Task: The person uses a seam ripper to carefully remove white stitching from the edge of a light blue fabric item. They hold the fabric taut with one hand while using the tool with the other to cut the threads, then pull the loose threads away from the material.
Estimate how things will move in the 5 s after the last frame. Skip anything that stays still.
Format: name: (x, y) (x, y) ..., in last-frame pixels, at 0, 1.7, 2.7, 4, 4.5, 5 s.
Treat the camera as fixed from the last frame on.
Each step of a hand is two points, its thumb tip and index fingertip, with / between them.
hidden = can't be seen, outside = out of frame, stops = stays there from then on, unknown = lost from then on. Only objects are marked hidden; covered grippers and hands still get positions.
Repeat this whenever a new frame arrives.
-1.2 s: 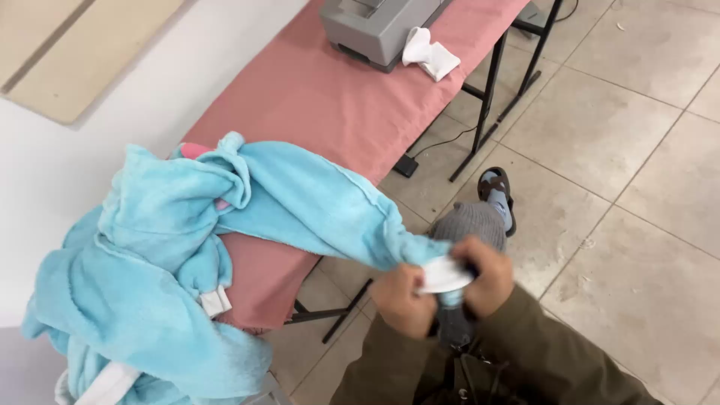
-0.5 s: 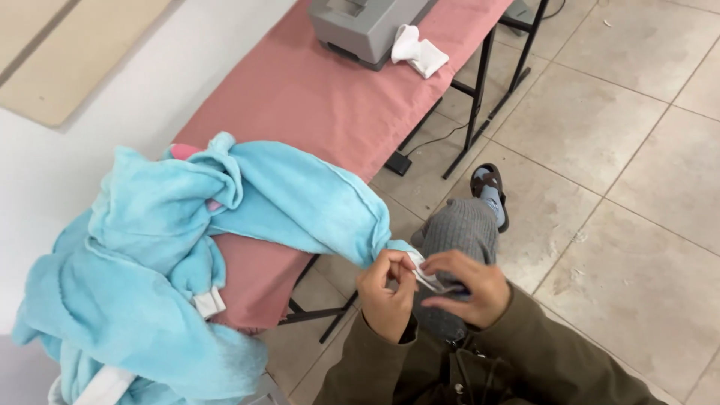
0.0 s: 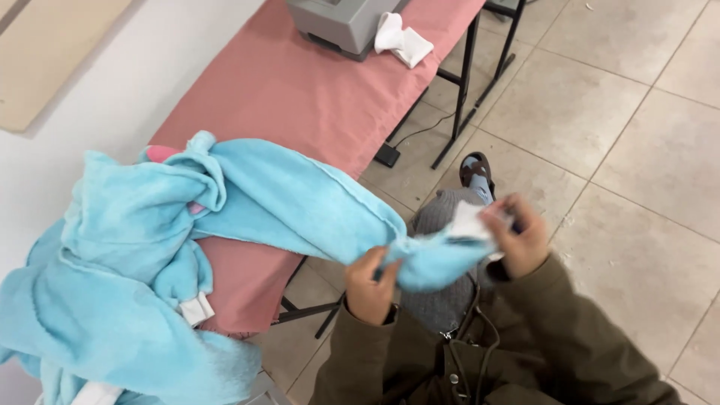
light blue fleece onesie: (163, 239) (188, 218) (196, 213) (288, 210) (296, 210) (290, 211)
blue-handled thread snips: (506, 220) hidden (457, 274) hidden (694, 228) hidden
left hand: (408, 261)/(402, 251) (389, 233)/(396, 250) (389, 238)/(400, 247) (430, 251)/(431, 238) stops
right hand: (482, 220)/(483, 219) (700, 238)/(697, 221) (453, 280)/(458, 270) (654, 227)/(645, 222) (680, 236)/(682, 228) (665, 209)/(668, 212)

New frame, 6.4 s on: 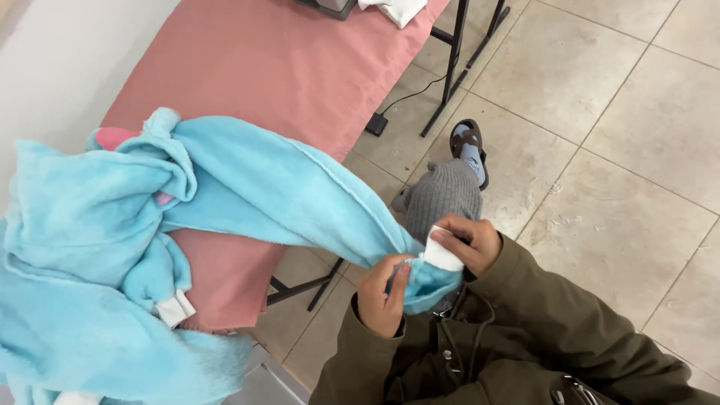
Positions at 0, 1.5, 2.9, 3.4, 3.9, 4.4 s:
blue-handled thread snips: hidden (446, 261) (473, 316) stops
left hand: (407, 265)/(410, 258) (428, 306)/(413, 299) (432, 314)/(422, 305) (432, 317)/(422, 309) stops
right hand: (437, 238)/(433, 238) (421, 273)/(423, 267) (464, 335)/(443, 305) (463, 327)/(444, 308) (465, 326)/(450, 315) (461, 328)/(446, 316)

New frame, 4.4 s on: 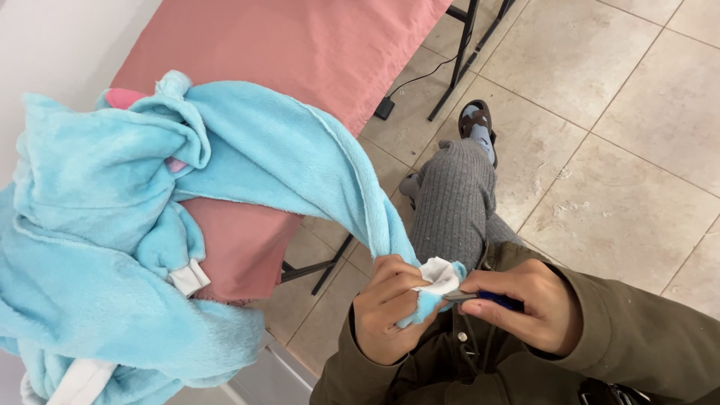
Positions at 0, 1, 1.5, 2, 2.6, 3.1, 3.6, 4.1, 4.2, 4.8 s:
blue-handled thread snips: (481, 297) (506, 271) (464, 257) (471, 271) (441, 246) (476, 298) stops
left hand: (442, 298)/(437, 292) (448, 301)/(440, 292) (431, 292)/(420, 280) (438, 300)/(431, 299) (445, 300)/(428, 291) (437, 297)/(431, 287) (437, 294)/(433, 288) (443, 300)/(444, 287) (443, 300)/(444, 286) (435, 303)/(427, 301)
right hand: (473, 310)/(457, 299) (483, 298)/(473, 271) (447, 281)/(440, 269) (452, 280)/(443, 263) (430, 271)/(421, 266) (467, 312)/(456, 289) (466, 311)/(449, 291) (466, 304)/(460, 311) stops

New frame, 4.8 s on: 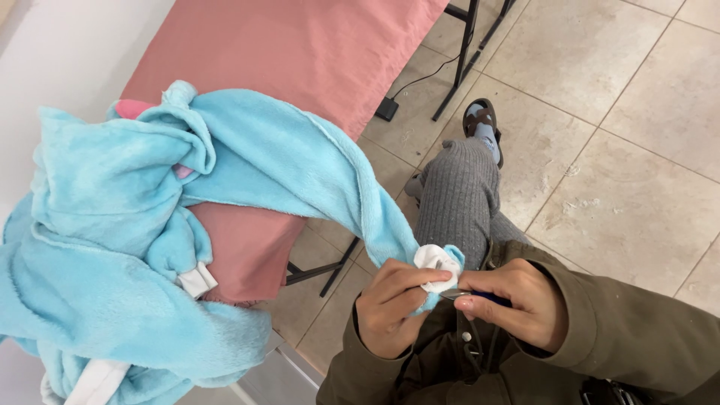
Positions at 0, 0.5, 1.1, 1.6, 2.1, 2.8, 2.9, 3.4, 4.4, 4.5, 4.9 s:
blue-handled thread snips: (475, 295) (475, 296) (477, 301) (496, 277) (460, 259) (459, 253) (458, 251) (463, 235) (469, 294) stops
left hand: (435, 300)/(427, 298) (439, 297)/(427, 298) (436, 296)/(428, 298) (435, 295)/(430, 287) (422, 286)/(418, 283) (431, 286)/(423, 277) (431, 288)/(425, 280) (433, 295)/(427, 283) (430, 290)/(429, 278) stops
right hand: (464, 303)/(459, 308) (464, 306)/(455, 303) (464, 308)/(453, 307) (474, 297)/(470, 285) (439, 285)/(438, 272) (439, 267)/(437, 266) (438, 267)/(435, 265) (455, 253)/(444, 238) (458, 306)/(445, 298) (458, 302)/(448, 303) (458, 301)/(452, 304)

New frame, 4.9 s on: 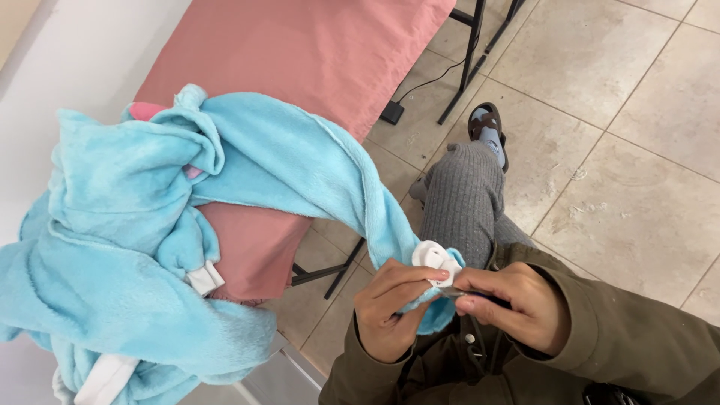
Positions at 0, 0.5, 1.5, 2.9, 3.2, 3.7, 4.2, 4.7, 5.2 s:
blue-handled thread snips: (475, 295) (464, 295) (472, 250) (446, 243) (471, 281) (470, 289) stops
left hand: (438, 292)/(439, 277) (426, 298)/(436, 284) (435, 283)/(420, 267) (437, 286)/(434, 270) (431, 283)/(430, 268) (429, 284)/(431, 269) (435, 291)/(437, 276) stops
right hand: (463, 302)/(458, 305) (464, 301)/(467, 318) (449, 275)/(448, 260) (431, 257)/(423, 241) (467, 289)/(454, 268) (460, 303)/(446, 281) (462, 295)/(454, 303) (461, 298)/(453, 301) (461, 300)/(459, 303)

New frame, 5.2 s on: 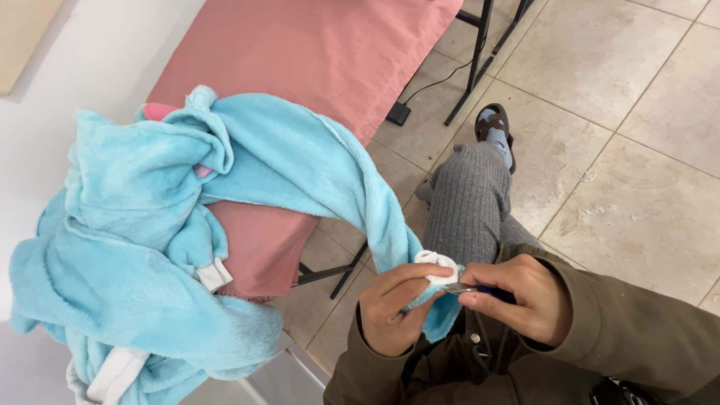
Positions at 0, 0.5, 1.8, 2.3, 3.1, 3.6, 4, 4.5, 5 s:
blue-handled thread snips: (478, 290) (480, 292) (480, 296) (481, 299) (476, 263) (482, 268) (476, 285) (430, 258) (477, 311)
left hand: (443, 289)/(440, 280) (444, 288)/(438, 284) (435, 290)/(437, 291) (434, 290)/(432, 295) (435, 291)/(434, 277) (446, 287)/(429, 269) (444, 293)/(442, 282) (451, 310)/(445, 297) (442, 294)/(432, 283)
right hand: (465, 300)/(464, 303) (467, 301)/(466, 303) (466, 303)/(463, 309) (468, 307)/(468, 315) (457, 299)/(447, 266) (460, 278)/(454, 261) (453, 289)/(444, 272) (423, 277)/(411, 270) (470, 328)/(460, 304)

